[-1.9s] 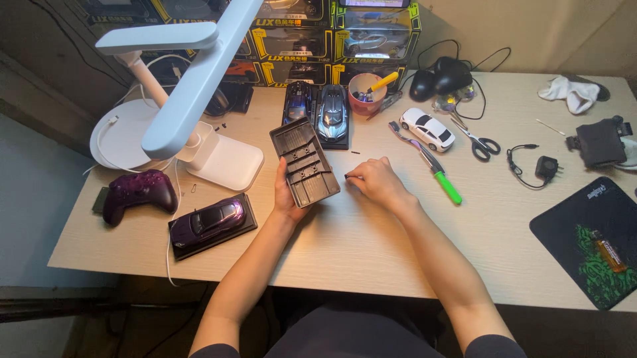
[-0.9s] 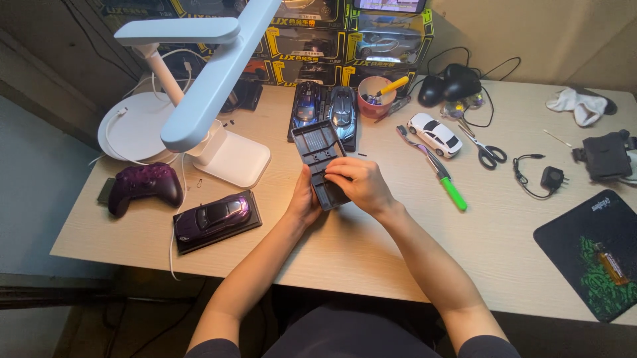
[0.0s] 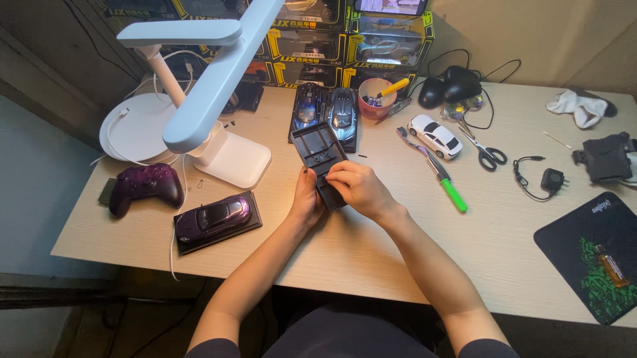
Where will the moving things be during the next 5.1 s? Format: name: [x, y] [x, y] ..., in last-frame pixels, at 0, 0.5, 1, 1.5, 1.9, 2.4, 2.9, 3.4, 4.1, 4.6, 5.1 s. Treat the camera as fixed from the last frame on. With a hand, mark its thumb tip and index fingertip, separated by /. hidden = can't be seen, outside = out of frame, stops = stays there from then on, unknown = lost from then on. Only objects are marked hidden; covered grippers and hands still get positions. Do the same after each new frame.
black model car on black display base: [323, 165] [327, 166] [330, 167] [329, 167] [328, 167] [328, 167] [334, 171] [335, 172] [341, 176] stops
left hand: [309, 165]/[318, 164] [313, 168]/[322, 166] [315, 168]/[326, 165] [313, 169]/[325, 164] [311, 169]/[323, 164] [311, 166]/[324, 160] [318, 167]/[330, 161] [318, 169]/[332, 161] [321, 175]/[333, 167] [320, 176]/[335, 165] [324, 178]/[342, 167]
right hand: [329, 179]/[329, 181] [330, 178]/[325, 175] [333, 180]/[337, 180] [334, 182]/[327, 177] [332, 186]/[323, 174] [337, 182]/[329, 174] [334, 183]/[333, 179] [338, 182]/[332, 178] [341, 189]/[333, 184] [338, 189]/[333, 184] [337, 197]/[343, 189]

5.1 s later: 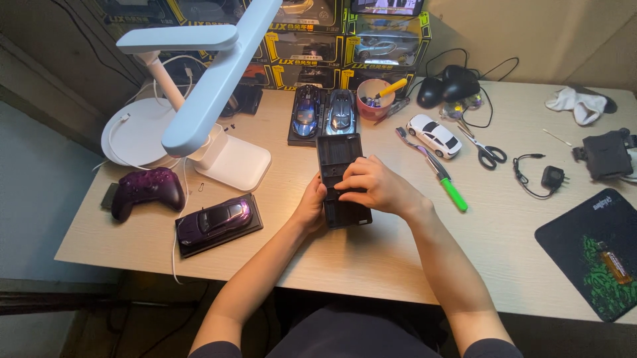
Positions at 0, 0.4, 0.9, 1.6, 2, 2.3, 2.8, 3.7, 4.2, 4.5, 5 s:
black model car on black display base: [343, 180] [337, 175] [337, 177] [337, 175] [340, 180] [342, 190] [327, 172] [324, 169] [336, 177] [339, 178] [340, 181]
small black thumb screw: hidden hidden hidden hidden hidden hidden [320, 183] [318, 181] [329, 189] [333, 191] hidden
small black thumb screw: hidden hidden hidden hidden hidden hidden [372, 195] [365, 193] [362, 167] [351, 171] [347, 174]
left hand: [323, 180]/[341, 168] [317, 176]/[335, 163] [321, 176]/[339, 166] [325, 180]/[330, 170] [318, 176]/[333, 169] [318, 181]/[339, 177] [301, 164]/[333, 163] [296, 160]/[330, 159] [318, 167]/[335, 159] [323, 176]/[333, 167] [336, 190]/[330, 168]
right hand: [336, 198]/[342, 190] [336, 191]/[331, 183] [335, 190]/[329, 185] [331, 187]/[344, 192] [339, 194]/[333, 187] [333, 203]/[331, 194] [367, 155]/[368, 144] [363, 200]/[360, 195] [364, 171]/[358, 162] [353, 174]/[349, 169] [351, 175]/[348, 172]

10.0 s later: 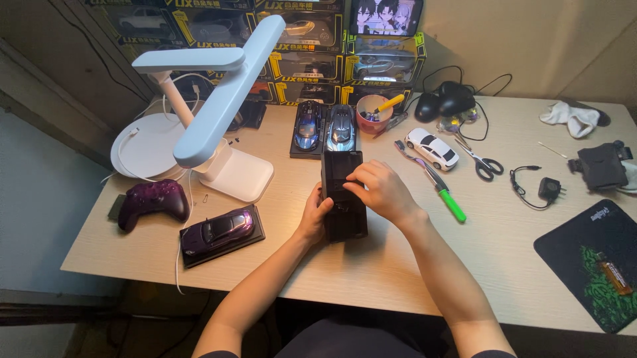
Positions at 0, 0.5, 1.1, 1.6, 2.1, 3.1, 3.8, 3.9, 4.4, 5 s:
left hand: [333, 196]/[337, 182] [335, 196]/[345, 184] [330, 194]/[348, 185] [326, 195]/[347, 186] [320, 194]/[344, 186] [313, 192]/[343, 184] [315, 185]/[349, 179] [315, 184]/[349, 178] [313, 186]/[349, 180] [306, 185]/[346, 181]
right hand: [346, 184]/[349, 179] [348, 178]/[357, 184] [350, 182]/[358, 184] [354, 186]/[366, 189] [355, 188]/[354, 185] [351, 189]/[363, 188] [357, 188]/[361, 185] [355, 185]/[359, 182] [362, 190]/[358, 182] [358, 190]/[352, 186]

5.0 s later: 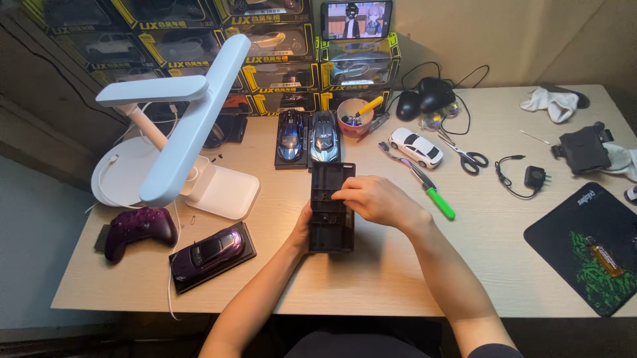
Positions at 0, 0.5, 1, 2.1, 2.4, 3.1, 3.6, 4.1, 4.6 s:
black model car on black display base: [332, 207] [335, 209] [332, 207] [314, 202] [284, 178] [249, 149] [255, 153] [259, 142] [258, 142]
small black thumb screw: [324, 217] [329, 220] [324, 217] [307, 211] hidden hidden hidden hidden hidden
left hand: [293, 198]/[334, 189] [290, 198]/[332, 190] [287, 196]/[331, 187] [301, 180]/[341, 193] [264, 181]/[273, 169] [236, 161]/[250, 134] [242, 145]/[263, 148] [242, 136]/[270, 132] [237, 142]/[268, 128]
right hand: [344, 201]/[337, 198] [337, 194]/[354, 200] [340, 199]/[341, 192] [347, 197]/[350, 178] [375, 198]/[379, 187] [389, 202]/[394, 191] stops

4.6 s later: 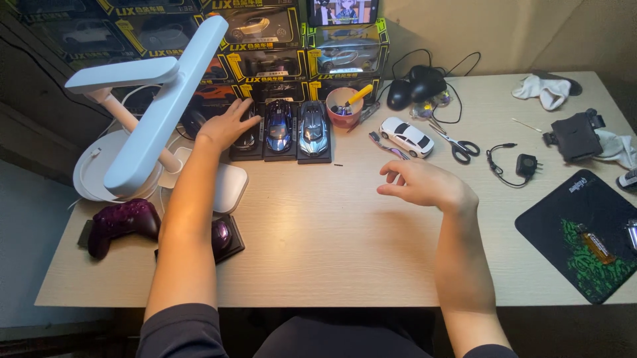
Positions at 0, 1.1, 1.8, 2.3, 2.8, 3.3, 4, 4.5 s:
blue model car on black display base: [281, 129] [283, 129] [273, 130] [309, 181] [333, 188] [333, 189] [337, 191] [338, 192]
left hand: [226, 134]/[257, 118] [291, 130]/[267, 116] [270, 121]/[261, 124] [298, 170]/[317, 168] [309, 178]/[339, 180] [309, 180]/[339, 186] [316, 179]/[345, 189] [318, 180]/[344, 190]
right hand: [381, 191]/[384, 178] [388, 192]/[391, 177] [391, 191]/[391, 175] [376, 184]/[376, 170] [326, 203]/[335, 200] [328, 201]/[335, 198] [333, 202]/[338, 196] [331, 192]/[335, 196]

